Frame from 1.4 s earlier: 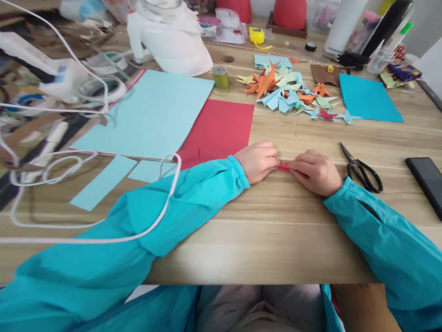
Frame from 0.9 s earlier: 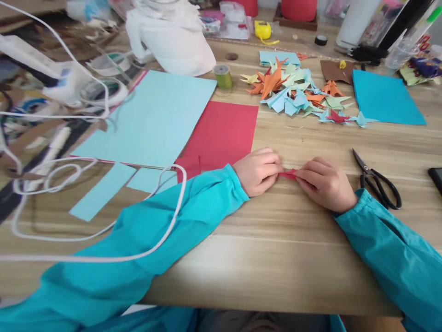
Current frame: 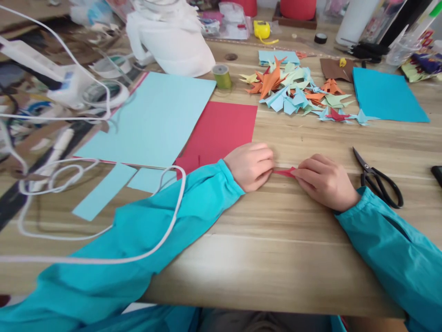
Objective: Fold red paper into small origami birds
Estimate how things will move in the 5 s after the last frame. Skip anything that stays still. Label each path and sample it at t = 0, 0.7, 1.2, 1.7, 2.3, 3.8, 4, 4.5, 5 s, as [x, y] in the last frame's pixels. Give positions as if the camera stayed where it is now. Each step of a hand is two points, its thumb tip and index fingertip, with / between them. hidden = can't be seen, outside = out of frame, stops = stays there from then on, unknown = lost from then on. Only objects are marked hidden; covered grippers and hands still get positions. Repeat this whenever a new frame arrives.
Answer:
small folded red paper: [288, 172] [289, 171] [292, 173] [299, 172] [299, 175] [290, 170] stops
left hand: [275, 169]/[272, 170] [281, 171]/[272, 173] [288, 172]/[281, 172] [291, 173]/[284, 175] [296, 171]/[287, 173] [286, 168]/[276, 172] [288, 166]/[276, 171] [291, 166]/[281, 170] [293, 169]/[284, 173]

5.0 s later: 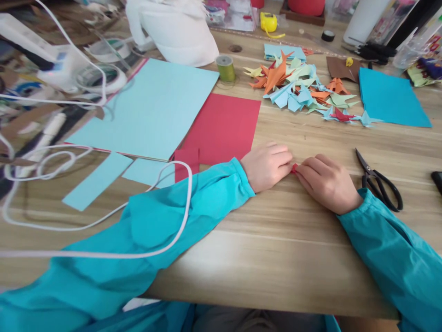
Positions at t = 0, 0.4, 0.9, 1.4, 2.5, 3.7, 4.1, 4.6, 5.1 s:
left hand: [295, 168]/[285, 171] [293, 168]/[287, 170] [295, 167]/[284, 171] [289, 165]/[280, 168] [294, 166]/[290, 168] [295, 166]/[287, 169] [294, 165]/[287, 169] [290, 160]/[281, 165] [288, 162]/[281, 165]
right hand: [299, 172]/[299, 175] [300, 171]/[301, 178] [300, 176]/[301, 183] [300, 175]/[299, 179] [296, 166]/[299, 169] [301, 167]/[302, 174] [300, 169]/[300, 175] [298, 175]/[300, 186] [297, 175]/[292, 177]

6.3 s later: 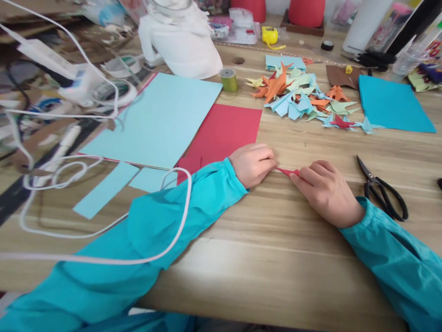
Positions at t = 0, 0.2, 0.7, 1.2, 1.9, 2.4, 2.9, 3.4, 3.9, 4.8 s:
left hand: [278, 167]/[277, 167] [279, 175]/[277, 172] [278, 189]/[280, 174] stops

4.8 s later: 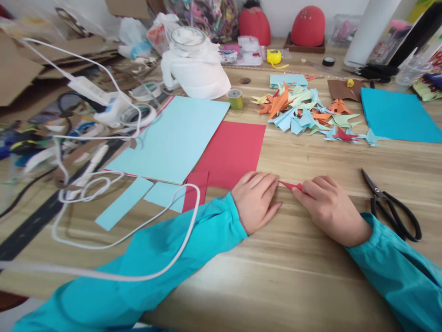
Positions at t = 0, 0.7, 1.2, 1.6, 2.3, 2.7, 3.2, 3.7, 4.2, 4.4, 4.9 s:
left hand: [282, 203]/[282, 182] [287, 210]/[290, 188] [286, 210]/[290, 187] [285, 208]/[285, 180] [286, 208]/[285, 182] [285, 207]/[284, 182] [285, 207]/[285, 183] [284, 207]/[281, 179] [284, 209]/[290, 190] stops
right hand: [301, 196]/[295, 194] [301, 197]/[294, 194] [300, 198]/[297, 200] [299, 197]/[298, 201] [299, 198]/[297, 201] [300, 197]/[297, 199] [299, 198]/[297, 200] [299, 198]/[298, 201] stops

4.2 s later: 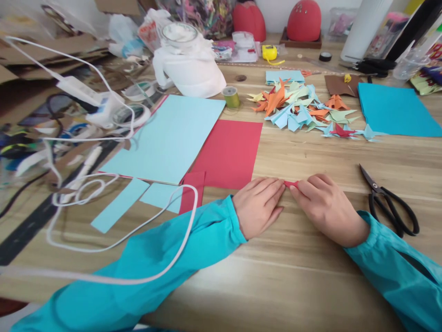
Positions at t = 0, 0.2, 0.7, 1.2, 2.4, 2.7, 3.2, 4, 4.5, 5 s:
small folded red paper: [291, 184] [292, 185] [292, 184] [290, 184] [293, 184] [295, 186] [300, 187] [312, 190] [312, 192] [309, 190]
left hand: [283, 207]/[288, 187] [282, 206]/[287, 187] [283, 205]/[288, 188] [281, 206]/[280, 184] [283, 201]/[291, 188] [284, 199]/[291, 186] [297, 202]/[296, 185] [300, 203]/[298, 187] [299, 202]/[299, 185] [300, 202]/[302, 183]
right hand: [298, 195]/[296, 199] [298, 195]/[297, 199] [297, 196]/[298, 201] [297, 194]/[297, 200] [300, 193]/[296, 194] [301, 194]/[300, 197] [299, 206]/[297, 191] [302, 207]/[300, 186] [309, 208]/[317, 197] [302, 206]/[303, 188]

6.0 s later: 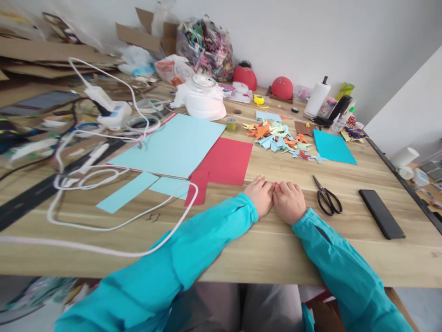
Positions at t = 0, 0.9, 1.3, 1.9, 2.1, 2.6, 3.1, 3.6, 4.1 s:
small folded red paper: [276, 185] [274, 185] [278, 187] [277, 201] [277, 204] [279, 205] [277, 207] stops
left hand: [274, 195]/[275, 186] [271, 188]/[273, 184] [273, 190]/[275, 188] [287, 191]/[280, 188] [287, 191]/[278, 190] [286, 185]/[280, 188] [281, 177]/[276, 186] [273, 168]/[272, 186] [281, 179]/[271, 192]
right hand: [275, 192]/[275, 192] [275, 190]/[275, 189] [277, 189]/[278, 182] [275, 191]/[277, 197] [273, 193]/[275, 201] [274, 194]/[278, 202] [272, 197]/[274, 204] stops

